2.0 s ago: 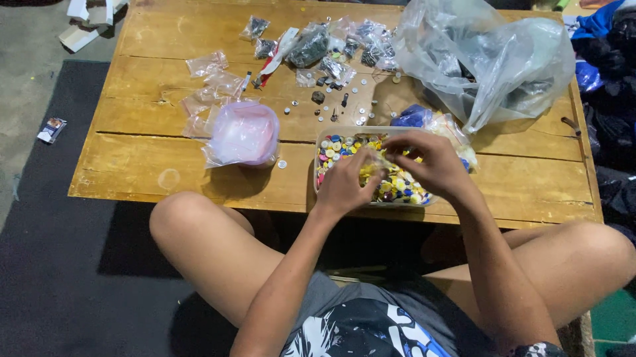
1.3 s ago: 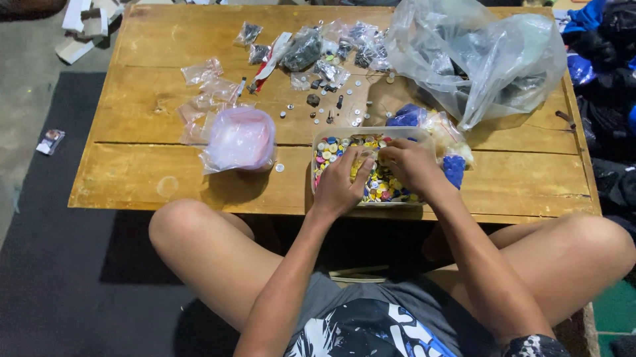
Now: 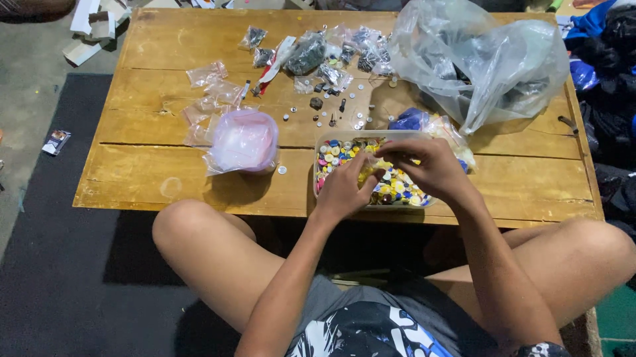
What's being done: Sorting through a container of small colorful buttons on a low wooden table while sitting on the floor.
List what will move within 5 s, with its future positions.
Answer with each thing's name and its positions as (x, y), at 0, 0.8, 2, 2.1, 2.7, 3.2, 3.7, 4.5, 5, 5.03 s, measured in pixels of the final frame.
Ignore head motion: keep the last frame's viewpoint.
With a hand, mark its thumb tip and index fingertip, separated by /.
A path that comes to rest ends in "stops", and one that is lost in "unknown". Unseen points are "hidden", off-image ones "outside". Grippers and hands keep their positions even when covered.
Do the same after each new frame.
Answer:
left hand: (375, 177)/(374, 161) (375, 165)/(371, 158) (371, 168)/(371, 159) (372, 166)/(371, 159) (374, 164)/(366, 157) (381, 179)/(372, 163) (376, 167)/(369, 156) stops
right hand: (388, 161)/(377, 146) (391, 162)/(385, 155) (392, 168)/(385, 158) (384, 170)/(380, 161) (397, 158)/(387, 150) (392, 150)/(389, 141) (384, 174)/(381, 167) (384, 167)/(382, 142) (390, 161)/(386, 145) (392, 159)/(388, 143)

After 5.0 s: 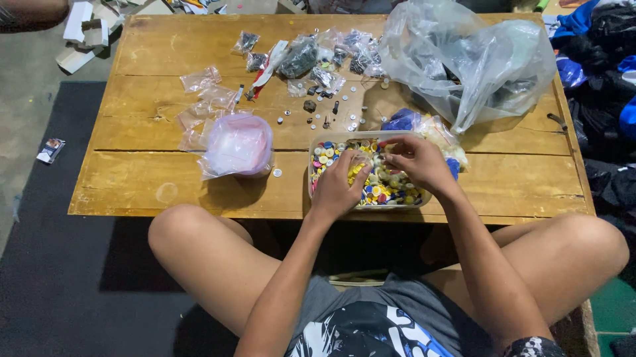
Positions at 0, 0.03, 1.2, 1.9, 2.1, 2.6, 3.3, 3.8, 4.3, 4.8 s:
right hand: (383, 161)/(379, 145) (385, 158)/(381, 143) (397, 164)/(389, 154) (382, 180)/(377, 172) (383, 180)/(377, 172) (381, 180)/(372, 169) (378, 174)/(372, 164) (371, 185)/(369, 177) (379, 167)/(373, 160) (381, 167)/(373, 159)

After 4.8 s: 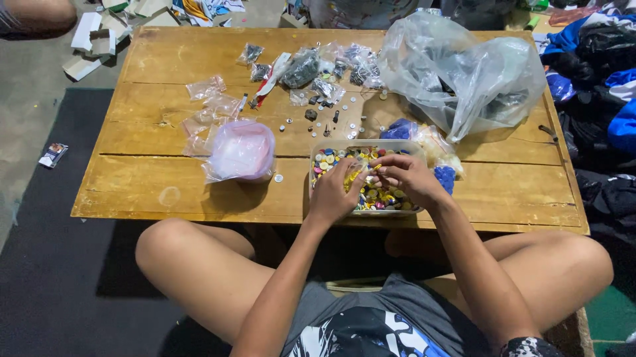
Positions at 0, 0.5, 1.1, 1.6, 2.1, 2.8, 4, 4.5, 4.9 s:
small clear bag of yellow buttons: (354, 175) (362, 183) (362, 183) (352, 175) (341, 170) (343, 168) (360, 178) (364, 179) (343, 168)
left hand: (365, 174)/(360, 167) (371, 191)/(366, 173) (372, 191)/(368, 172) (363, 170)/(362, 167) (354, 161)/(347, 154) (357, 162)/(348, 154) (371, 183)/(365, 167) (368, 189)/(367, 168) (354, 159)/(351, 156)
right hand: (379, 172)/(372, 164) (376, 177)/(366, 169) (378, 172)/(369, 163) (384, 163)/(379, 157) (370, 186)/(368, 176) (363, 186)/(360, 180) (392, 162)/(382, 146) (378, 173)/(368, 159) (381, 164)/(370, 153)

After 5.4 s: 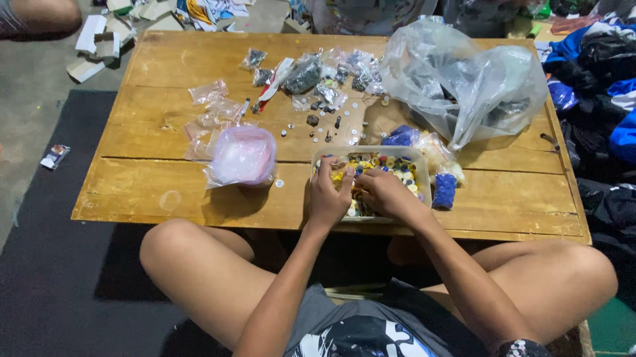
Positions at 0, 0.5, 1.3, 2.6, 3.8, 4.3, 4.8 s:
small clear bag of yellow buttons: (339, 175) (343, 176) (349, 177) (360, 183) (368, 187) stops
left hand: (351, 167)/(340, 163) (356, 171)/(348, 165) (359, 178)/(352, 171) (370, 185)/(362, 174) (371, 198)/(371, 178) (363, 204)/(369, 185) (367, 196)/(373, 180)
right hand: (361, 195)/(358, 187) (378, 177)/(375, 169) (381, 179)/(374, 171) (393, 166)/(387, 154) (382, 184)/(375, 172) (378, 179)/(367, 172) (391, 169)/(379, 153)

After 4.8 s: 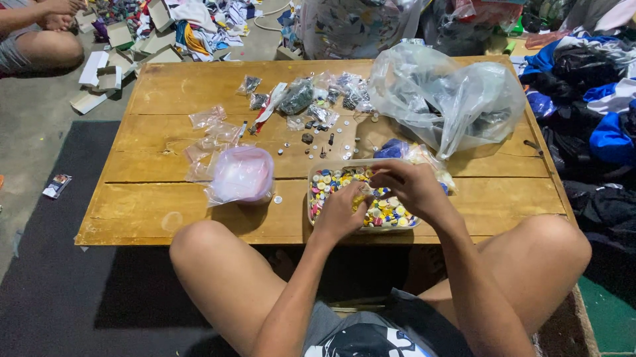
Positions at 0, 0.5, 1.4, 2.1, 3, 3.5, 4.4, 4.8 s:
small clear bag of yellow buttons: (363, 196) (340, 187) (333, 185) (336, 186) (339, 186) stops
left hand: (362, 205)/(367, 190) (350, 179)/(346, 178) (347, 177)/(339, 176) (351, 177)/(344, 176) (353, 177)/(347, 177) (354, 178)/(347, 178) stops
right hand: (382, 178)/(370, 164) (386, 178)/(376, 173) (369, 185)/(360, 177) (386, 180)/(365, 165) (378, 183)/(372, 184) (372, 192)/(365, 186) (382, 179)/(370, 166) (384, 172)/(376, 164)

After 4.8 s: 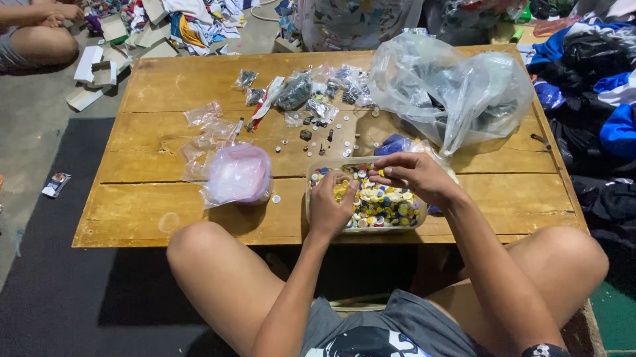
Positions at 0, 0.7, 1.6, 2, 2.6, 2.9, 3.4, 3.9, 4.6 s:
small clear bag of yellow buttons: (342, 187) (356, 196) (345, 191) (344, 186) (347, 187) (342, 189) (342, 188) (348, 187) (352, 193)
left hand: (357, 181)/(349, 179) (373, 203)/(363, 188) (363, 185)/(348, 178) (358, 182)/(344, 176) (367, 179)/(357, 174) (362, 179)/(352, 175) (361, 180)/(352, 176) (367, 182)/(359, 178) (374, 191)/(361, 188)
right hand: (384, 173)/(376, 164) (368, 192)/(356, 184) (359, 197)/(359, 191) (373, 192)/(370, 188) (381, 190)/(375, 182) (380, 185)/(369, 176) (376, 181)/(372, 177) (374, 182)/(370, 171) (371, 192)/(369, 182)

